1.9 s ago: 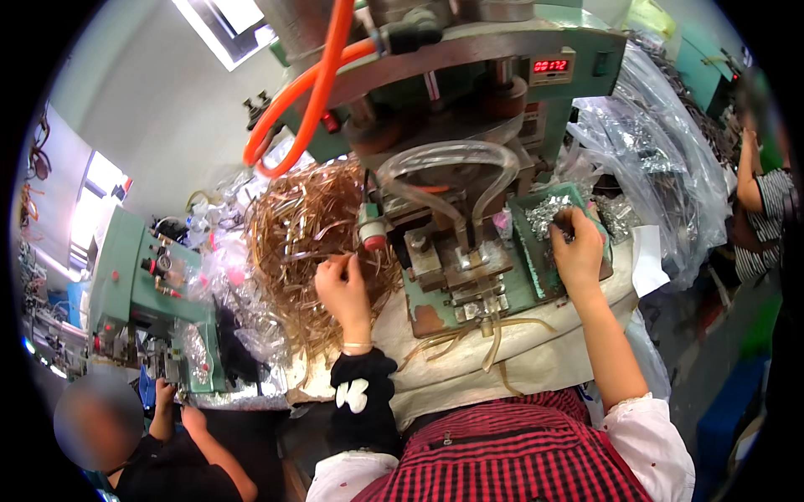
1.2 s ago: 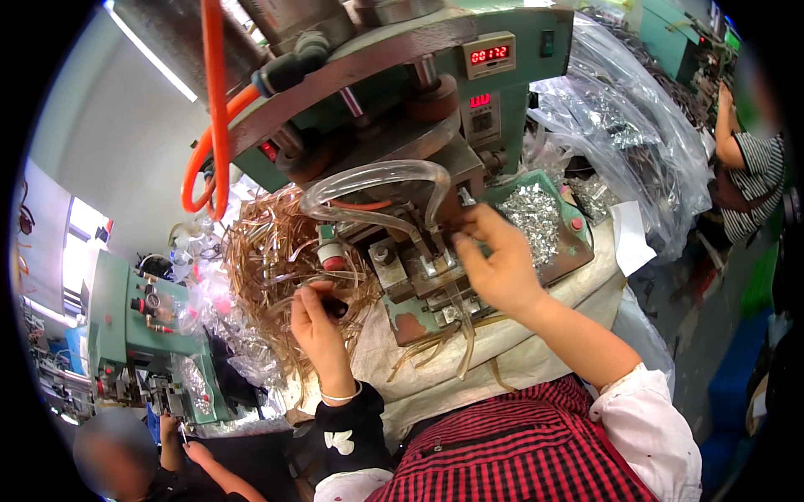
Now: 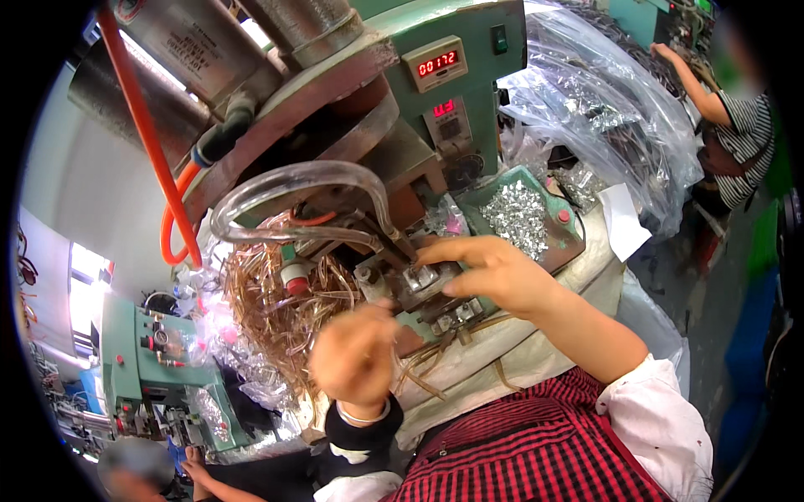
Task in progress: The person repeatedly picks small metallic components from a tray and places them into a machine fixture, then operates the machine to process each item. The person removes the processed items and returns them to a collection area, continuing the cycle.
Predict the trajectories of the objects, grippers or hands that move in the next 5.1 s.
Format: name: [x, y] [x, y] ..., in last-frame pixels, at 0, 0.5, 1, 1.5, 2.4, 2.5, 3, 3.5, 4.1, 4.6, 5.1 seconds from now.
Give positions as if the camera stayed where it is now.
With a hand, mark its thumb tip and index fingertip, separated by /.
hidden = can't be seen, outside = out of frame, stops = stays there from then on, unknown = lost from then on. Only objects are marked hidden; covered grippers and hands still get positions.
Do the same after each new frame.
translucent brown eyeglass temple arm: [374, 301] [418, 312] [458, 320] [493, 327] hidden hidden hidden hidden hidden hidden hidden
translucent brown eyeglass temple arm: hidden hidden hidden hidden [349, 338] [412, 318] [496, 315] [491, 326] [491, 326] hidden hidden
translucent brown eyeglass temple arm: hidden hidden hidden hidden hidden hidden hidden hidden [295, 308] [292, 301] [453, 348]
left hand: [391, 318]/[384, 315] [463, 321]/[458, 313] [392, 345]/[377, 338] [331, 302]/[331, 290] [323, 343]/[321, 331] [410, 341]/[407, 333] [465, 316]/[458, 311] [343, 287]/[317, 277] [321, 286]/[329, 287] [309, 299]/[303, 294] [465, 314]/[453, 314]
right hand: [452, 280]/[426, 250] [535, 219]/[538, 209] [542, 193]/[544, 181] [516, 214]/[514, 208] [431, 279]/[428, 235] [453, 275]/[443, 237] [543, 207]/[540, 196] [516, 192]/[511, 183] [535, 220]/[530, 205] [424, 262]/[426, 231] [522, 227]/[524, 217]

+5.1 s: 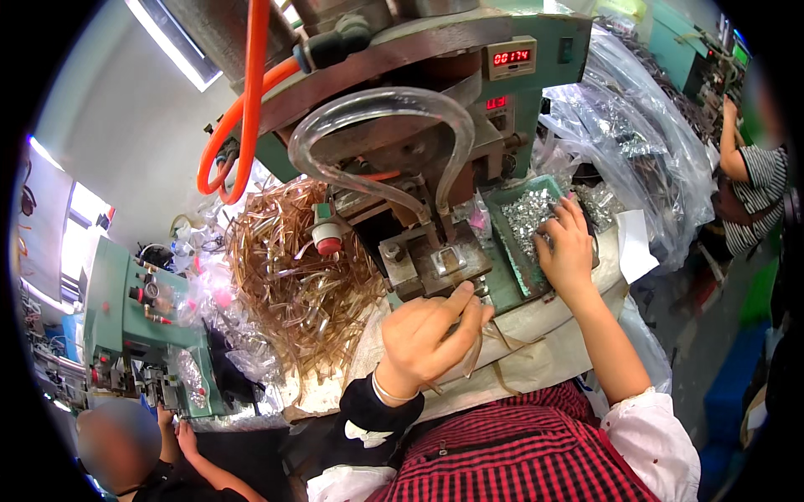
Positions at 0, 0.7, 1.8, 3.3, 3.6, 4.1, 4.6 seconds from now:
translucent brown eyeglass temple arm: [477, 336] [472, 318] [472, 318] hidden hidden hidden hidden
translucent brown eyeglass temple arm: hidden hidden [285, 305] [496, 337] [482, 339] stops
left hand: [485, 306]/[476, 304] [325, 341]/[319, 333] [313, 304]/[314, 303] [484, 307]/[484, 297] [403, 333]/[399, 316] [361, 282]/[354, 271] [358, 297]/[365, 280]
right hand: [542, 233]/[546, 224] [544, 232]/[548, 229] [482, 233]/[477, 224] [551, 237]/[549, 220] [549, 209]/[545, 195] [571, 219]/[569, 207] [462, 244]/[465, 221]

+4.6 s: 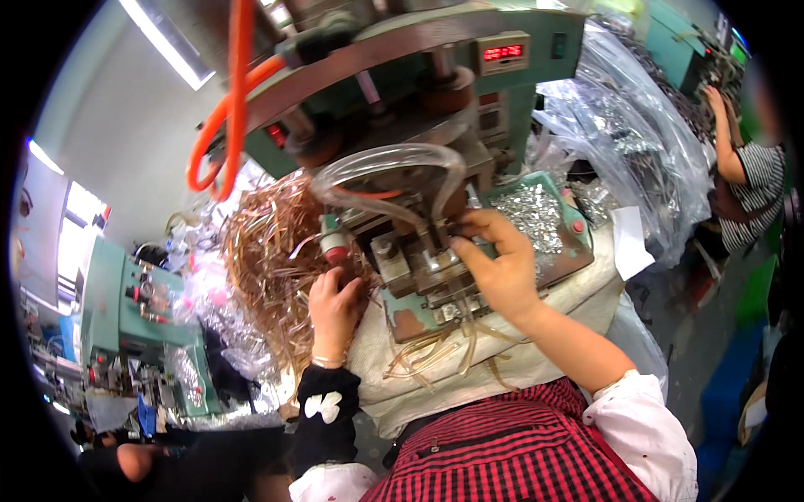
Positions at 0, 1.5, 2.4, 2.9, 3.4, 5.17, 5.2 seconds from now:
translucent brown eyeglass temple arm: hidden hidden [318, 294] [469, 345] [476, 328] hidden hidden
left hand: [353, 295]/[359, 279] [335, 275]/[331, 274] [343, 288]/[343, 286] [474, 313]/[471, 307] [469, 314]/[467, 304] [470, 307]/[469, 303] [472, 303]/[470, 299]
right hand: [455, 242]/[458, 219] [531, 221]/[528, 216] [450, 243]/[462, 220] [477, 237]/[472, 214] [527, 220]/[530, 216] [507, 232]/[509, 212] [517, 230]/[521, 212]

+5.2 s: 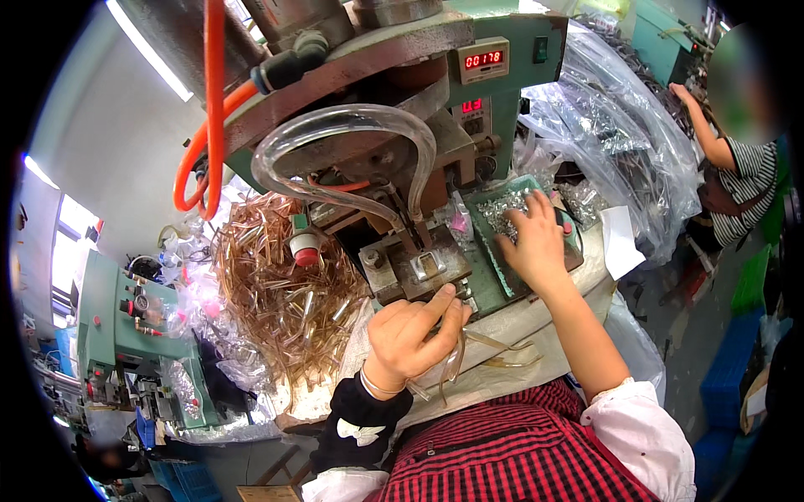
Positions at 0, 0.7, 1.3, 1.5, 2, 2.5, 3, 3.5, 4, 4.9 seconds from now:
translucent brown eyeglass temple arm: [460, 341] [454, 324] [454, 324] [454, 324] hidden hidden hidden hidden hidden hidden
translucent brown eyeglass temple arm: hidden hidden hidden [293, 283] [408, 323] [457, 342] [455, 324] [455, 324] [455, 324] hidden
translucent brown eyeglass temple arm: hidden hidden hidden hidden hidden hidden hidden hidden [310, 332] [469, 321]
left hand: [461, 308]/[458, 304] [314, 284]/[309, 280] [330, 258]/[322, 262] [333, 287]/[334, 290] [410, 353]/[398, 344] [465, 317]/[463, 313] [312, 298]/[306, 293] [318, 326]/[313, 312] [333, 309]/[320, 307] [459, 349]/[452, 332]
right hand: [506, 234]/[510, 216] [511, 230]/[514, 230] [478, 252]/[471, 241] [446, 244]/[445, 223] [439, 270]/[437, 228] [524, 233]/[527, 228] [508, 221]/[506, 211] [536, 251]/[534, 241] [434, 251]/[436, 219] [544, 229]/[542, 219]

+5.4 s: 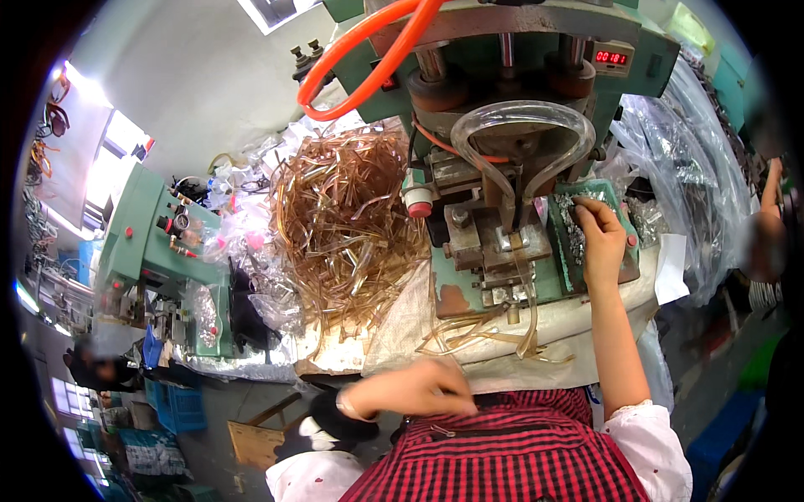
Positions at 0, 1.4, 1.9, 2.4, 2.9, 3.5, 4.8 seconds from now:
translucent brown eyeglass temple arm: hidden [404, 269] [528, 306] [532, 320] [531, 308] [531, 308] hidden
translucent brown eyeglass temple arm: hidden hidden hidden hidden hidden [374, 254] [535, 304]
left hand: [470, 401]/[466, 399] [403, 261]/[402, 248] [517, 290]/[524, 285] [522, 296]/[533, 285] [398, 258]/[394, 254] [368, 262]/[363, 252] [406, 309]/[411, 300]
right hand: [581, 209]/[577, 201] [513, 230]/[528, 199] [547, 241]/[556, 194] [586, 243]/[594, 236] [589, 217]/[591, 216] [554, 227]/[554, 212] [593, 234]/[599, 232]

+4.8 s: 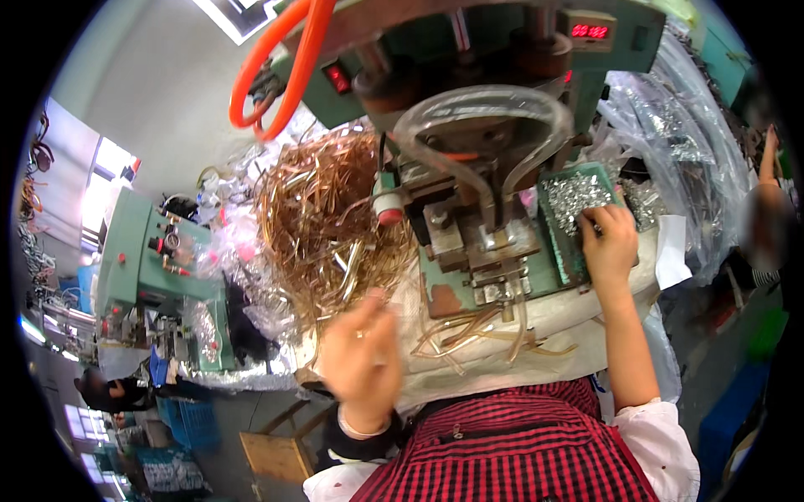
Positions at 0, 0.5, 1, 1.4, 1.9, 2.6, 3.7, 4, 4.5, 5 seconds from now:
translucent brown eyeglass temple arm: hidden hidden [352, 255] [445, 292] [503, 328] [521, 307] hidden hidden hidden hidden
translucent brown eyeglass temple arm: hidden hidden hidden hidden hidden hidden [497, 332] [511, 327] [519, 314] [519, 314]
left hand: [389, 319]/[392, 310] [379, 275]/[380, 269] [368, 260]/[365, 253] [473, 325]/[468, 317] [514, 296]/[518, 292] [417, 276]/[409, 277] [502, 298]/[511, 293] [511, 289]/[519, 289] [371, 264]/[373, 261] [353, 289]/[350, 288]
right hand: [584, 220]/[590, 218] [607, 222]/[607, 218] [504, 224]/[513, 186] [505, 265]/[513, 203] [594, 246]/[597, 237] [578, 224]/[578, 217] [515, 251]/[519, 190] [606, 224]/[613, 201] [601, 235]/[605, 234] [605, 246]/[607, 240]

